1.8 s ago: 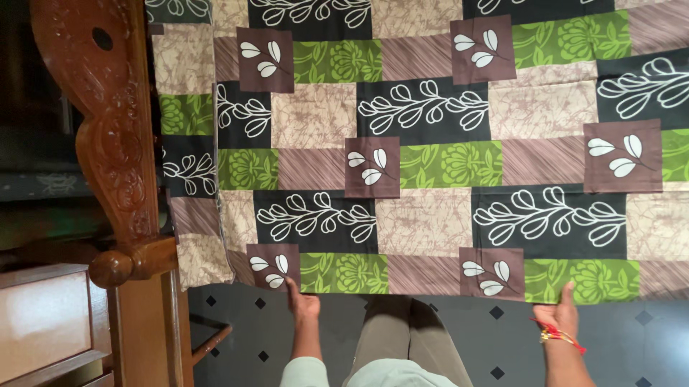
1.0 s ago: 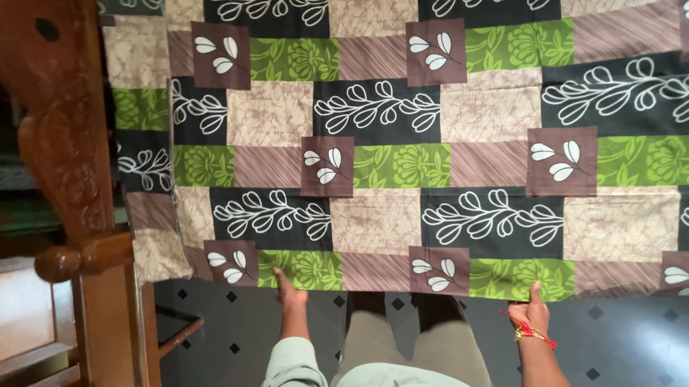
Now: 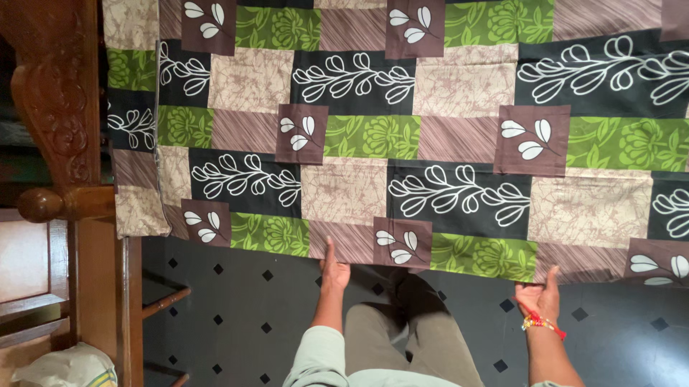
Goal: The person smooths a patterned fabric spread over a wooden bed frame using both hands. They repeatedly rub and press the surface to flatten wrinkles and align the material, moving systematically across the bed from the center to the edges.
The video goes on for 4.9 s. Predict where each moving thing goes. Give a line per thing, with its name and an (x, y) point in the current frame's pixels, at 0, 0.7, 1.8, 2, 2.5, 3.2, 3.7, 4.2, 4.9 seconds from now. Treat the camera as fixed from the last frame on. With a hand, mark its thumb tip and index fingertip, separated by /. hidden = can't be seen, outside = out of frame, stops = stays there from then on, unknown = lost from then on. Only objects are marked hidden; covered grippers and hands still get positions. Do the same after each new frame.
patchwork leaf-patterned bedsheet: (393, 134) (393, 133) (389, 141) (377, 145) (370, 156) (366, 156) (347, 139) (330, 125) (343, 108)
left hand: (329, 241)/(329, 234) (353, 244)/(351, 241) (383, 254)/(379, 255) (403, 266)/(398, 262) (420, 290)/(415, 285) (428, 300)/(426, 300) (427, 283)/(417, 280) (441, 274)/(438, 269) (489, 260)/(485, 256)
right hand: (556, 264)/(543, 256) (573, 252)/(572, 248) (609, 258)/(598, 251) (631, 264)/(614, 260) (652, 292)/(636, 288) (645, 297)/(636, 294) (610, 279)/(601, 277) (608, 260)/(596, 257) (658, 246)/(622, 246)

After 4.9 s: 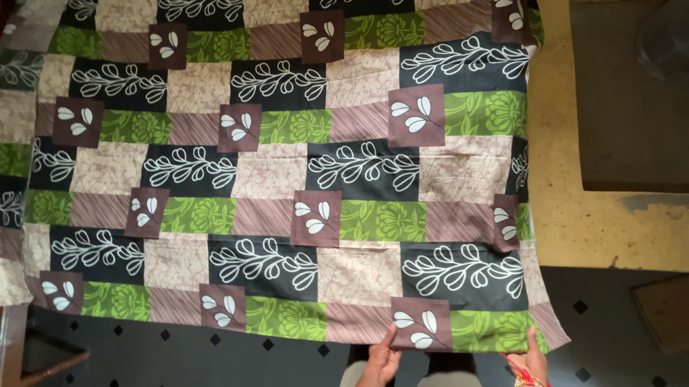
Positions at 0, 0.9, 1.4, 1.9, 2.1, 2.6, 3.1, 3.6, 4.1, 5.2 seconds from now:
patchwork leaf-patterned bedsheet: (280, 170) (305, 195) (301, 193) (319, 183) (311, 176) (312, 175) (347, 165) (376, 148) (385, 131) (387, 139)
left hand: (395, 323)/(396, 318) (436, 334)/(429, 328) (443, 328)/(435, 327) (469, 310)/(443, 281) (489, 313)/(481, 276) (472, 308)/(489, 292) (480, 298)/(474, 263) (485, 293)/(479, 260) (463, 262)/(445, 236) (464, 262)/(450, 233)
right hand: (535, 320)/(512, 317) (566, 335)/(563, 344) (561, 333)/(564, 340) (571, 326)/(576, 323) (560, 317)/(558, 307) (477, 237)/(482, 217) (484, 188)/(477, 166) (501, 151)/(494, 127) (508, 97)/(511, 70) (543, 46)/(551, 34)

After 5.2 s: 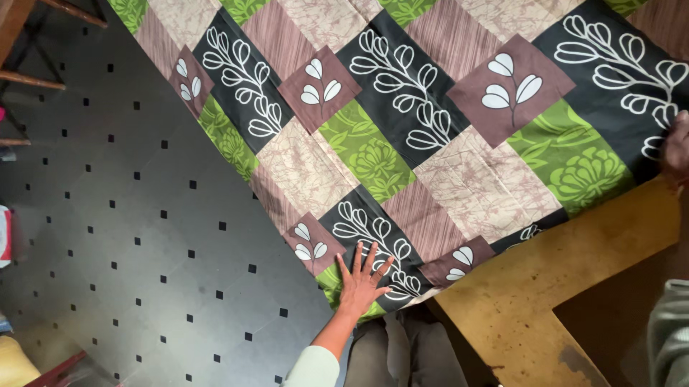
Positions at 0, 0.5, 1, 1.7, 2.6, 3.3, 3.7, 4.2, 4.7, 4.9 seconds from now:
patchwork leaf-patterned bedsheet: (393, 118) (383, 120) (390, 120) (415, 102) (394, 94) (381, 106) (386, 124) (406, 118) (415, 115) (408, 115)
left hand: (389, 290)/(393, 256) (386, 290)/(388, 255) (389, 292)/(389, 255) (388, 289)/(393, 262) (366, 281)/(366, 261) (363, 270)/(354, 235) (380, 265)/(375, 229) (384, 274)/(383, 239) stops

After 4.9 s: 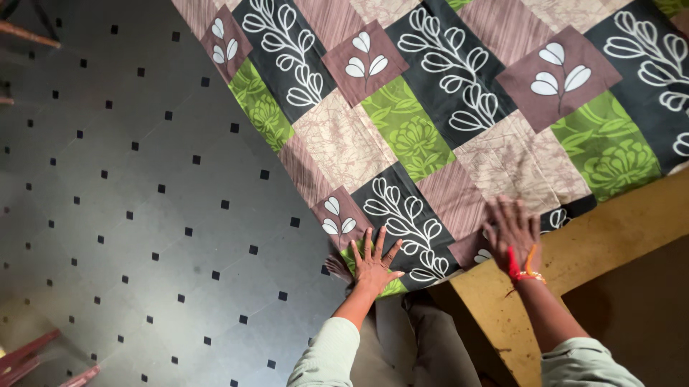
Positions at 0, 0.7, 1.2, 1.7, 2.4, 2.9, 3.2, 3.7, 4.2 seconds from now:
patchwork leaf-patterned bedsheet: (431, 113) (420, 113) (390, 102) (364, 93) (357, 77) (355, 77) (341, 70) (345, 66) (330, 40)
left hand: (403, 274)/(402, 239) (387, 290)/(400, 262) (366, 250)/(370, 219) (342, 217)/(341, 188) (330, 185)/(326, 157) (358, 217)/(367, 192) (309, 164)/(301, 137) (340, 194)/(350, 167) (340, 171)/(339, 137)
right hand: (484, 229)/(492, 201) (425, 266)/(446, 248) (397, 269)/(416, 251) (383, 255)/(405, 239) (388, 251)/(408, 231) (366, 222)/(381, 200) (417, 247)/(443, 233) (365, 218)/(380, 197) (371, 205)/(390, 187)

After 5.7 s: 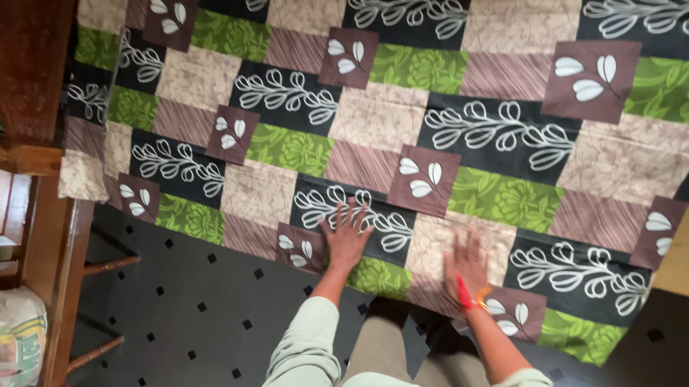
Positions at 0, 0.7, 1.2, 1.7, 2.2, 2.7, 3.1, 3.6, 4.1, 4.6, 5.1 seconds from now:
patchwork leaf-patterned bedsheet: (382, 151) (385, 152) (387, 143) (379, 144) (387, 160) (392, 157) (396, 153) (390, 130) (391, 126) (396, 134) (411, 139)
left hand: (372, 230)/(365, 204) (370, 247)/(366, 221) (376, 236)/(373, 209) (311, 226)/(296, 237) (306, 247)/(308, 245) (317, 238)/(294, 230) (362, 234)/(350, 210) (361, 212)/(353, 187) (361, 207)/(357, 184) (321, 198)/(303, 177) (335, 178)/(321, 156)
right hand: (445, 256)/(458, 231) (432, 278)/(446, 253) (456, 276)/(468, 254) (530, 299)/(528, 304) (536, 309)/(526, 309) (527, 311)/(562, 321) (458, 264)/(475, 243) (440, 235)/(454, 212) (446, 218)/(466, 198) (486, 230)/(514, 216) (507, 228)/(540, 219)

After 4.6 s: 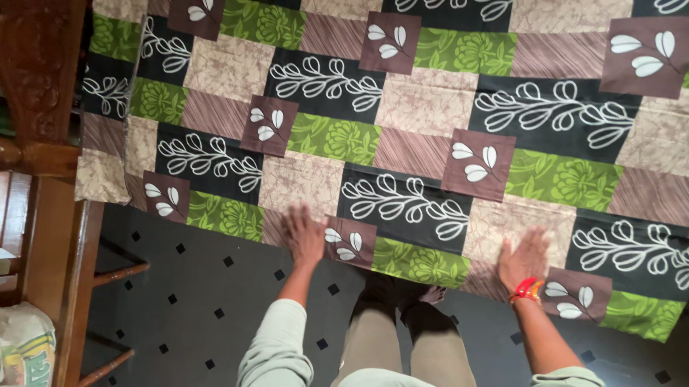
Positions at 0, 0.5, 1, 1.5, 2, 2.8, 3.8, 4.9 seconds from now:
patchwork leaf-patterned bedsheet: (398, 145) (415, 149) (403, 153) (401, 153) (390, 150) (384, 144) (372, 135) (368, 136)
left hand: (327, 219)/(306, 200) (338, 197)/(322, 176) (369, 196)/(363, 171) (375, 205)/(372, 178) (336, 207)/(319, 183) (376, 244)/(373, 218) (327, 228)/(323, 203) (317, 201)/(310, 175)
right hand: (502, 239)/(530, 222) (524, 235)/(557, 222) (464, 217)/(479, 195) (446, 216)/(461, 194) (476, 222)/(500, 199) (450, 252)/(460, 226) (430, 245)/(439, 221) (388, 209)/(405, 188)

